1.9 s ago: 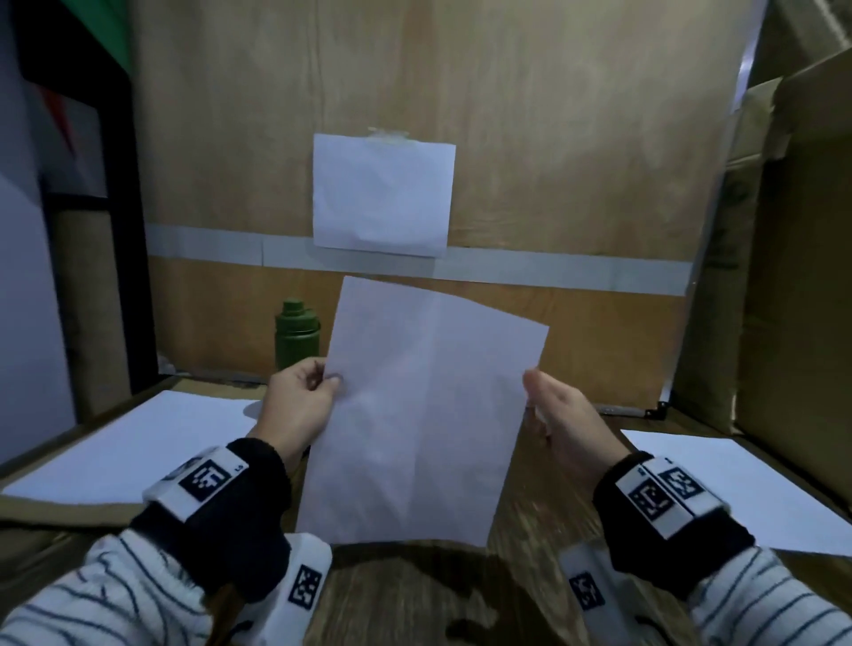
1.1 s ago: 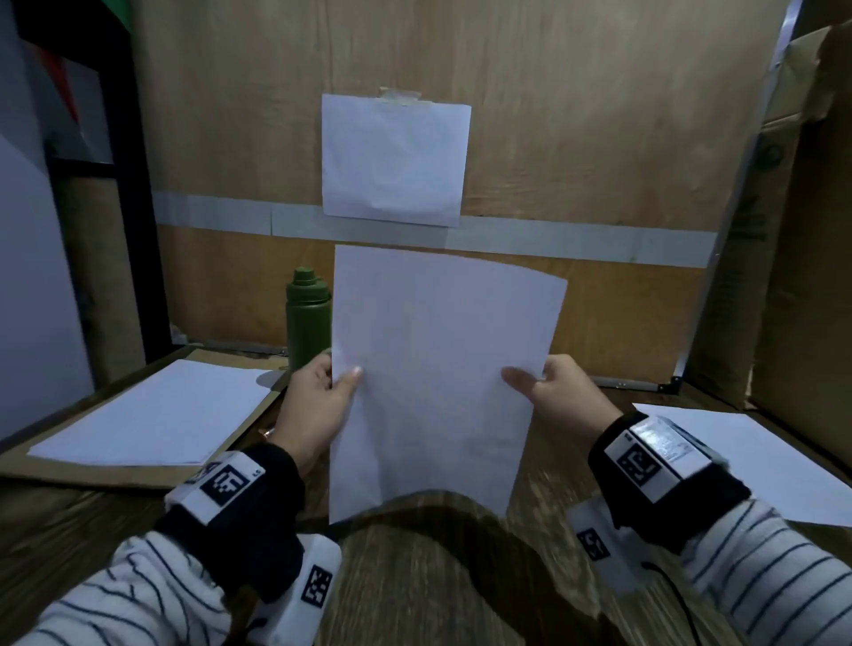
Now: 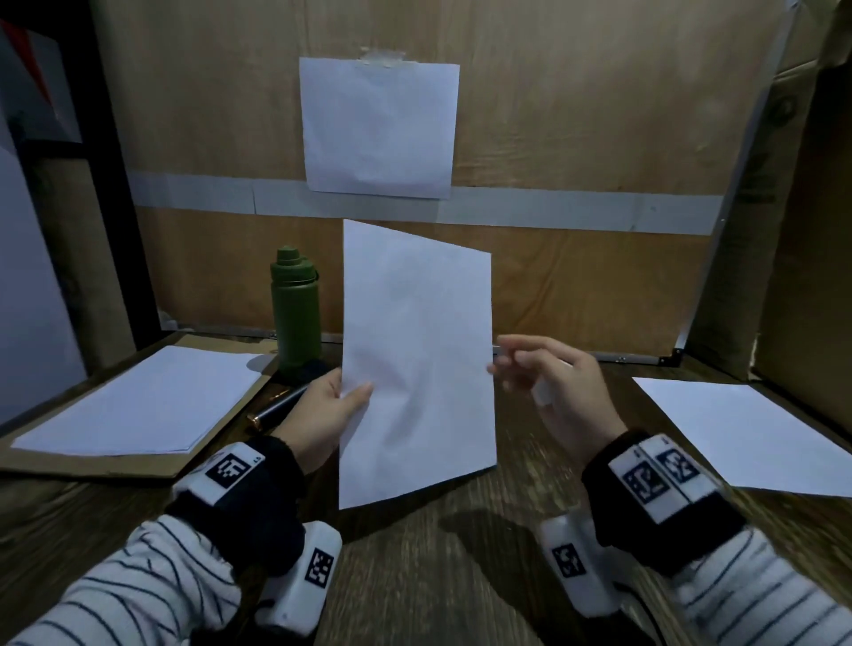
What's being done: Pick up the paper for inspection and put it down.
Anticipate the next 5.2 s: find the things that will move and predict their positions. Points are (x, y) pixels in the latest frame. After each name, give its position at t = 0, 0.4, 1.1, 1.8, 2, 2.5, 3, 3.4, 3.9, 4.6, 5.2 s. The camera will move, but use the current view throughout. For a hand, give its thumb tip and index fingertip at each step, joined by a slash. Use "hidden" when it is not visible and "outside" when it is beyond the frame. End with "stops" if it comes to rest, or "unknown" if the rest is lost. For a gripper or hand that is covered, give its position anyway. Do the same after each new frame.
white paper sheet: (418, 362) (417, 379) (395, 337) (383, 318) (370, 307) (386, 379) (446, 426) (439, 506) (443, 547) (452, 555) (467, 556)
small white eraser: (542, 393) (467, 433) (505, 384) hidden hidden hidden hidden (501, 449) (396, 538) (431, 590) (395, 595)
left hand: (370, 379)/(385, 366) (367, 370)/(390, 357) (327, 347)/(357, 318) (324, 312)/(355, 292) (298, 311)/(329, 289) (321, 331)/(343, 308) (402, 480)/(372, 374) (375, 540)/(396, 510) (373, 570)/(390, 520) stops
right hand: (520, 357)/(497, 345) (437, 433)/(423, 430) (474, 383)/(488, 365) (429, 478)/(401, 501) (484, 440)/(470, 454) (490, 409)/(485, 416) (544, 459)/(543, 471) (495, 452)/(479, 447) (386, 552)/(380, 542) (418, 579)/(411, 588) (400, 587)/(397, 602)

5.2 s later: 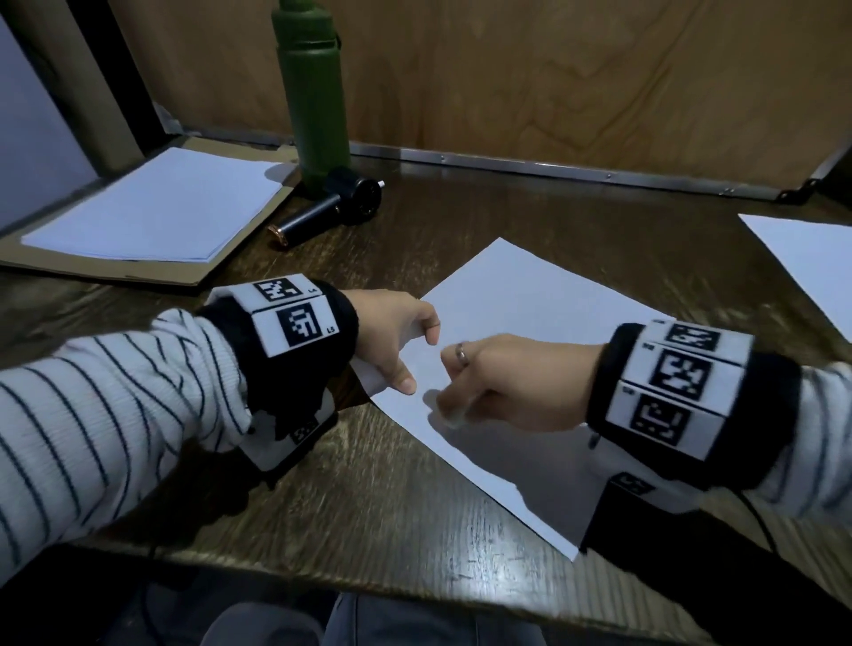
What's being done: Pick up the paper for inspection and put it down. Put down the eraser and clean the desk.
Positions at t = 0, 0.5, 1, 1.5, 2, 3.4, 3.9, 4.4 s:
white paper sheet: (519, 386) (505, 268) (521, 22) (510, 27) (540, 44) hidden (687, 266) (687, 266)
small white eraser: (441, 416) (611, 251) (649, 198) (652, 195) (664, 211) hidden hidden hidden
left hand: (417, 390)/(435, 340) (393, 268)/(427, 256) (351, 169)/(363, 99) (479, 209)/(384, 204) (495, 240)/(441, 225) unknown
right hand: (448, 409)/(442, 421) (557, 253)/(605, 265) (563, 217)/(590, 204) (572, 201)/(624, 199) (590, 216)/(635, 215) unknown

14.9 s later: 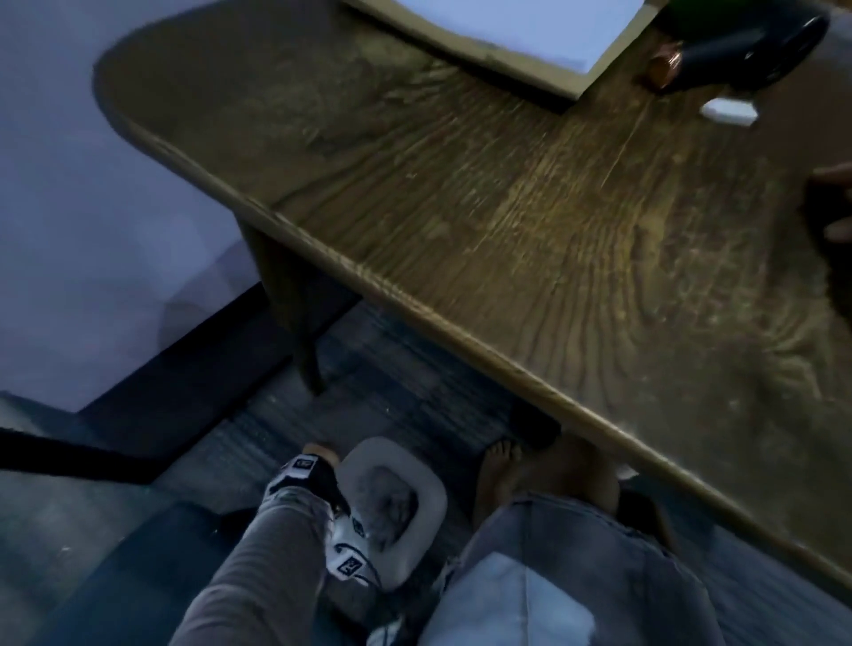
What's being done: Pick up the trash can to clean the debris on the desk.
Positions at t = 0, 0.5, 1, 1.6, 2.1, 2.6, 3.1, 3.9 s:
white plastic trash can: hidden hidden hidden (377, 471) (417, 511) (413, 521) (412, 507) (376, 479)

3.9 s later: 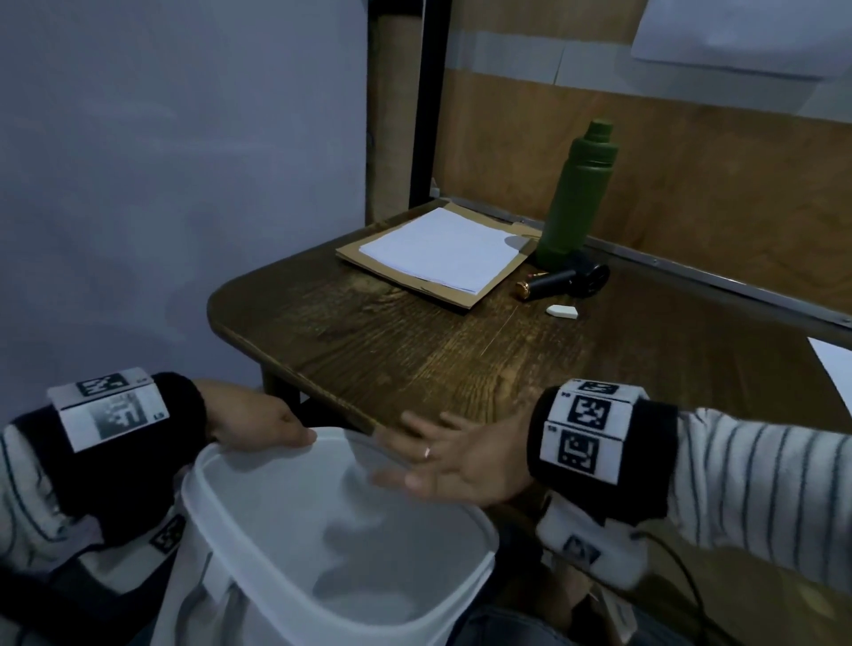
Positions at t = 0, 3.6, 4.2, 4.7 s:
white plastic trash can: (339, 539) (324, 511) (339, 533) (346, 551)
left hand: (319, 431)/(305, 459) (313, 422)/(302, 446) (325, 426)/(318, 445) (328, 432)/(319, 452)
right hand: (403, 487)/(375, 455) (522, 377)/(538, 343) (478, 369)/(468, 340) (470, 392)/(467, 352)

